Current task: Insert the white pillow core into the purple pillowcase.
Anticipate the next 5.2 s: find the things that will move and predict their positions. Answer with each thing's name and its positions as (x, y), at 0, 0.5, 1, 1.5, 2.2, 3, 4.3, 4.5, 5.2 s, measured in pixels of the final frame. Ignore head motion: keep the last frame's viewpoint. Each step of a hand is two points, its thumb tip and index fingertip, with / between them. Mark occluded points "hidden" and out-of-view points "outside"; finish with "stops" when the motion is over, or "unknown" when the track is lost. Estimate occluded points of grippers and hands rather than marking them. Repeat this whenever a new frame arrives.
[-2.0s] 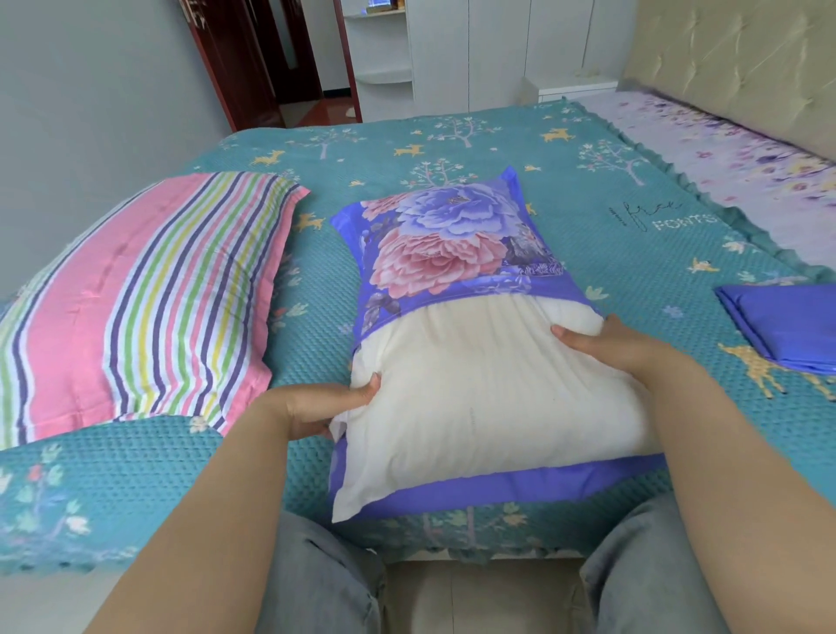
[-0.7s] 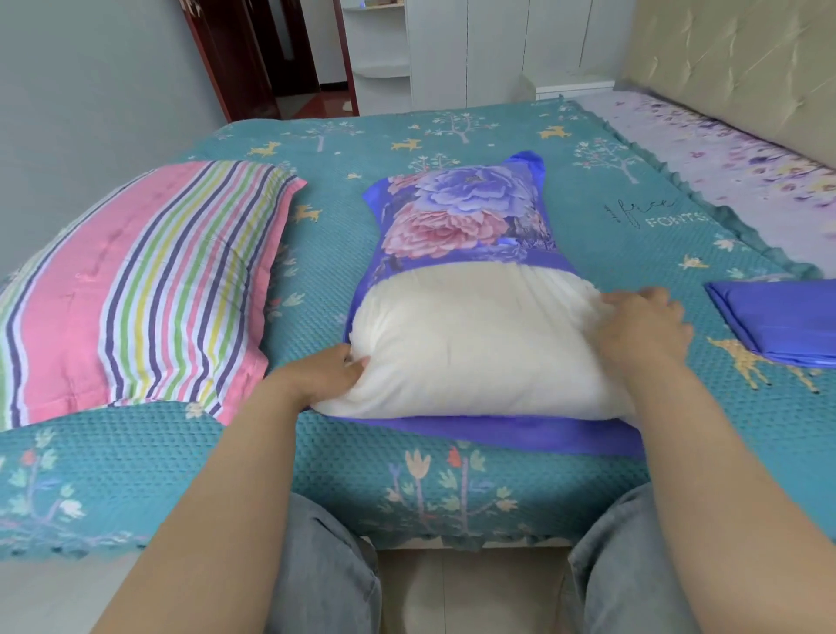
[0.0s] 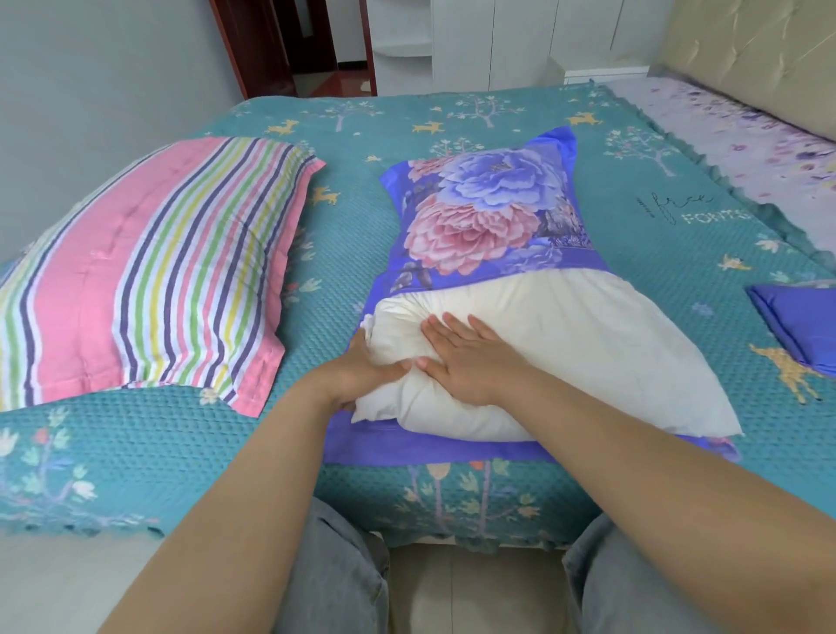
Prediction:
white pillow core: (549, 350) (561, 347) (587, 334) (598, 325) (602, 332) (575, 347) (494, 321) (485, 325) (496, 328)
left hand: (413, 356)/(378, 337) (429, 330)/(435, 307) (474, 358)/(464, 293) (525, 337)/(526, 287) (576, 336)/(575, 302) (568, 322)/(554, 300) (480, 274)/(497, 280) (458, 272)/(466, 262) (475, 386)/(473, 283)
right hand: (420, 357)/(423, 319) (423, 433)/(467, 337) (503, 301)/(505, 317) (505, 328)/(508, 297) (540, 400)/(564, 386) (650, 368)/(641, 336) (483, 273)/(476, 255) (465, 281)/(454, 259) (479, 279)/(469, 257)

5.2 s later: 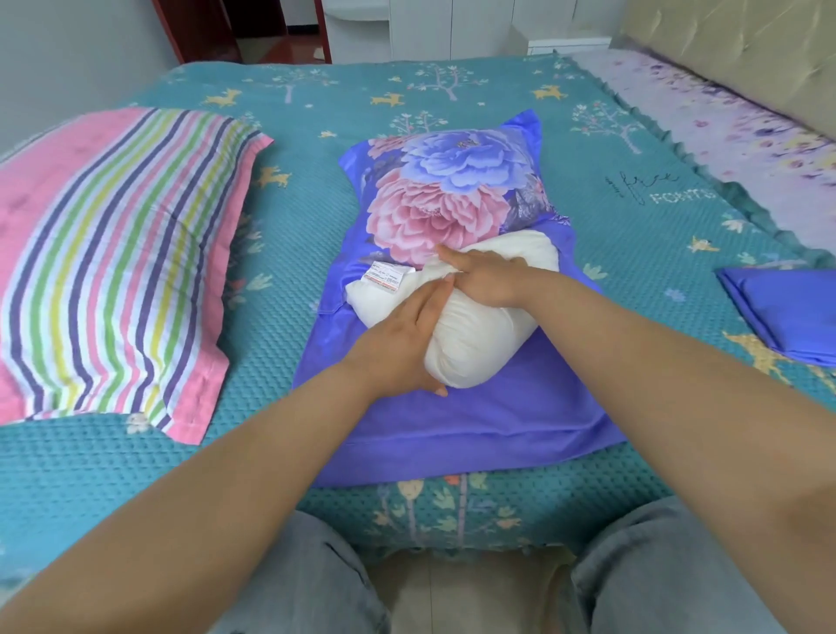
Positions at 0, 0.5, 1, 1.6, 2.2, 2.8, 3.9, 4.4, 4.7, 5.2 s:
white pillow core: (468, 327) (470, 269) (461, 255) (459, 226) (478, 239) (481, 237) (485, 250) (513, 255) (548, 238) (579, 248)
purple floral pillowcase: (444, 229) (449, 357) (425, 349) (434, 322) (430, 334) (438, 332) (462, 232) (469, 283) (479, 276) (492, 281)
left hand: (447, 393)/(441, 279) (439, 287)/(435, 266) (426, 271)/(424, 242) (427, 235)/(423, 207) (445, 242)/(436, 214) (450, 237)/(441, 202) (534, 309)/(538, 302) (519, 306)/(488, 323) (513, 292)/(528, 296) (588, 323)/(566, 323)
right hand: (448, 273)/(436, 248) (512, 299)/(516, 280) (451, 359)/(463, 354) (477, 280)/(480, 296) (450, 340)/(475, 329) (472, 343)/(496, 311) (545, 244)/(520, 207) (528, 273)/(534, 234) (585, 340)/(605, 364) (640, 284)/(618, 296)

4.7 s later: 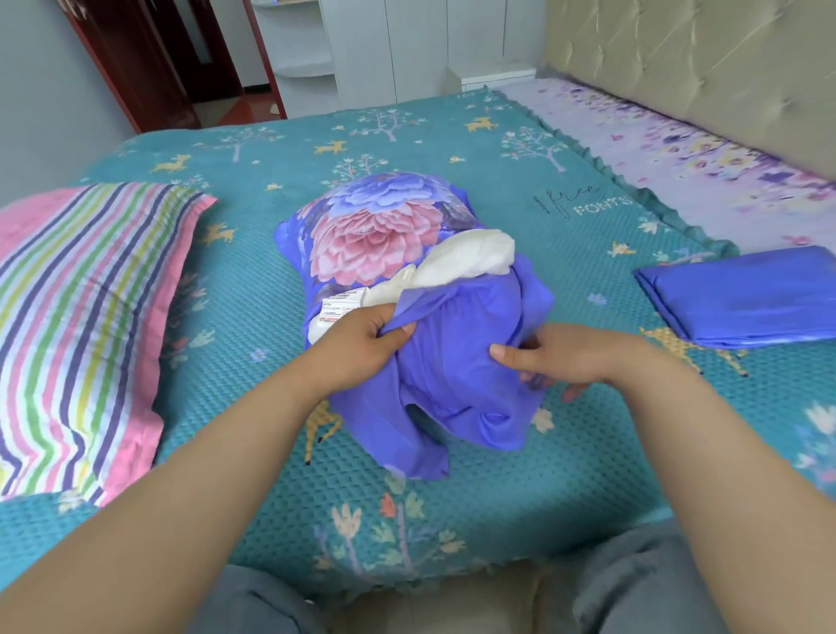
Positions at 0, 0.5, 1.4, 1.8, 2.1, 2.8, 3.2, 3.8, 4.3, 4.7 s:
white pillow core: (438, 268) (463, 274) (473, 287) (496, 277) (524, 259) (519, 272) (448, 296) (480, 297) (415, 311) (457, 324)
purple floral pillowcase: (425, 303) (454, 311) (466, 348) (449, 371) (446, 317) (487, 315) (440, 343) (410, 347) (386, 353) (423, 362)
left hand: (414, 321)/(429, 322) (479, 342)/(468, 343) (472, 346)/(462, 352) (472, 349)/(481, 352) (482, 355)/(469, 345) (484, 330)/(476, 340) (412, 354)/(429, 332) (375, 323)/(358, 321) (309, 353)/(320, 328) (442, 377)/(431, 334)
right hand: (487, 357)/(515, 377) (534, 298)/(515, 311) (477, 377)/(472, 337) (467, 317)/(472, 309) (445, 260)/(448, 263) (425, 385)/(436, 384) (469, 346)/(464, 281) (429, 322)/(447, 319) (418, 360)/(439, 336) (456, 391)/(456, 369)

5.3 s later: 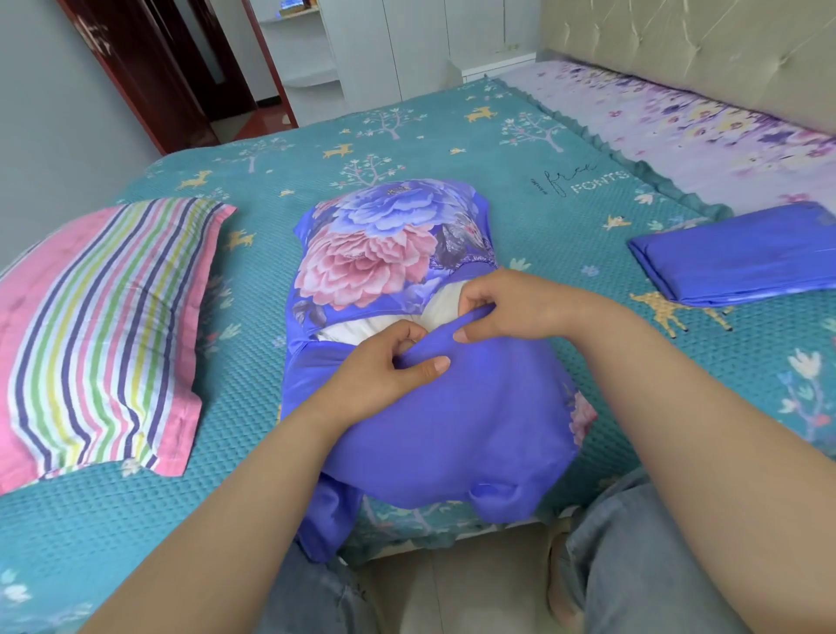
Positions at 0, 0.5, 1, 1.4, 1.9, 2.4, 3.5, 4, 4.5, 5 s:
white pillow core: (434, 311) (353, 329) (398, 311) (402, 301) (367, 308) (356, 252) (395, 277) (371, 293) (370, 299) (365, 292)
purple floral pillowcase: (431, 342) (411, 329) (400, 340) (405, 329) (386, 345) (381, 316) (379, 329) (381, 332) (386, 336) (395, 319)
left hand: (448, 362)/(435, 351) (451, 347)/(458, 333) (348, 342)/(334, 341) (346, 307)/(337, 304) (327, 378)/(315, 385) (302, 346)/(285, 336) (278, 408)/(269, 420) (319, 379)/(319, 389) (312, 376)/(307, 376) (323, 391)/(300, 418)
right hand: (458, 338)/(472, 327) (413, 299)/(406, 295) (421, 332)/(434, 324) (450, 323)/(445, 300) (407, 321)/(435, 274) (429, 240)/(454, 199) (323, 437)/(337, 406) (320, 404)/(340, 399) (327, 406)/(352, 425) (322, 361)/(345, 353)

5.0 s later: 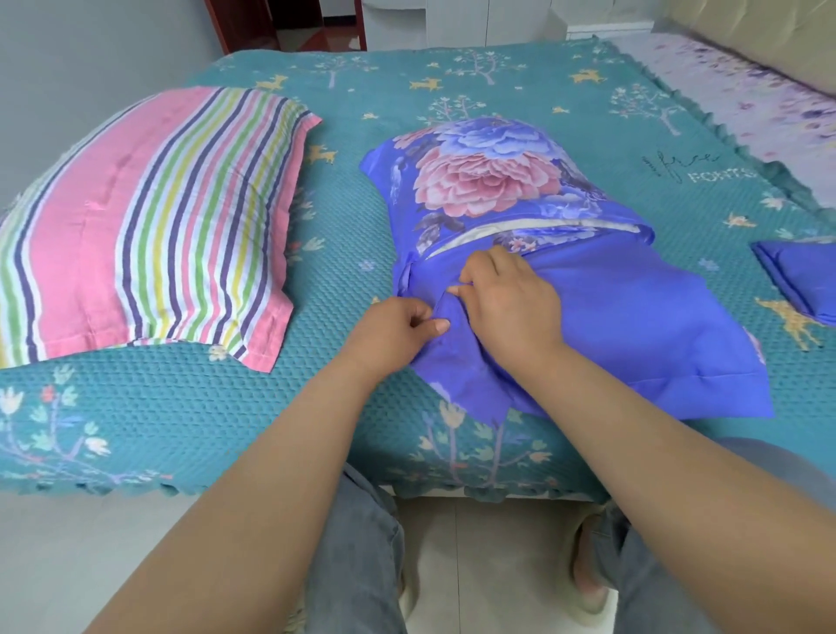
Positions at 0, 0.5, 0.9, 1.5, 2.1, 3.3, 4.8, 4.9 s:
white pillow core: (522, 225) (517, 201) (514, 214) (526, 225) (521, 235) (516, 212) hidden hidden
purple floral pillowcase: (549, 261) (529, 253) (533, 247) (537, 260) (539, 267) (530, 258) (579, 251) (578, 257)
left hand: (443, 320)/(418, 342) (409, 249)/(418, 267) (455, 287)/(451, 295) (444, 294)/(432, 314) (451, 363)/(447, 303) (464, 236)/(439, 229) (665, 317)/(642, 314) (645, 323)/(608, 322)
right hand: (458, 288)/(481, 286) (477, 335)/(511, 302) (494, 310)/(491, 314) (501, 323)/(514, 316) (474, 326)/(466, 291) (570, 233)/(571, 205) (676, 321)/(673, 321) (680, 318)/(686, 321)

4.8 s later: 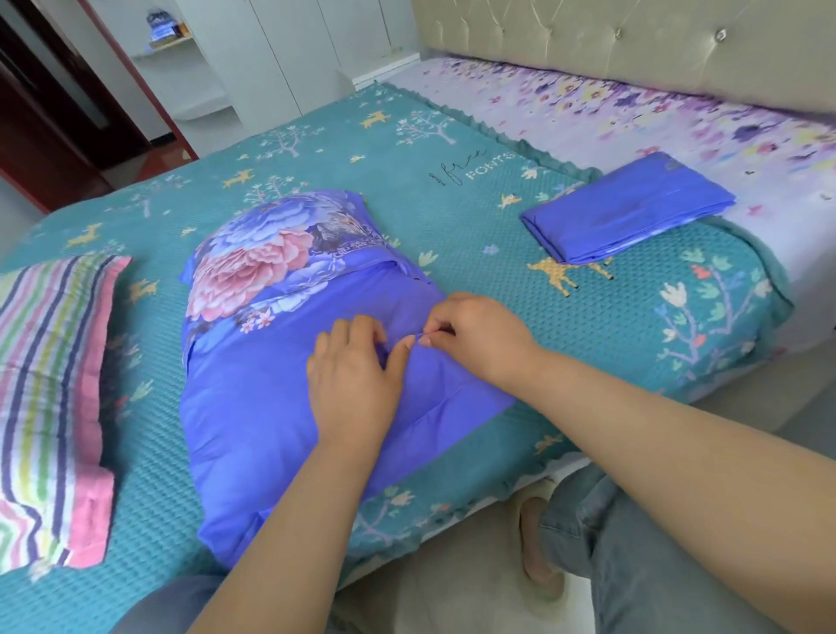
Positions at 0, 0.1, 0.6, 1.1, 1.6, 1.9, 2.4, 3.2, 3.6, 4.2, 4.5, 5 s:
purple floral pillowcase: (307, 320) (309, 326) (301, 343) (295, 338) (282, 341) (295, 350) (305, 336) (319, 320) (303, 333) (293, 332) (298, 335) (312, 332)
left hand: (407, 340)/(388, 346) (394, 352)/(370, 364) (379, 355)/(403, 346) (362, 357)/(362, 360) (305, 366)/(317, 373) (352, 373)/(351, 383) (360, 395)/(339, 374) (247, 393)/(252, 397) (235, 427)/(236, 439) (229, 401)/(226, 418) (244, 407)/(250, 417) (257, 410)/(257, 405)
right hand: (419, 338)/(424, 336) (420, 335)/(429, 333) (373, 329)/(383, 338) (404, 358)/(399, 353) (361, 411)/(332, 364) (365, 416)/(386, 394) (386, 365)/(391, 353) (398, 271)/(424, 218) (233, 427)/(222, 399) (279, 432)/(279, 417) (247, 432)/(270, 436) (264, 454)/(254, 410)

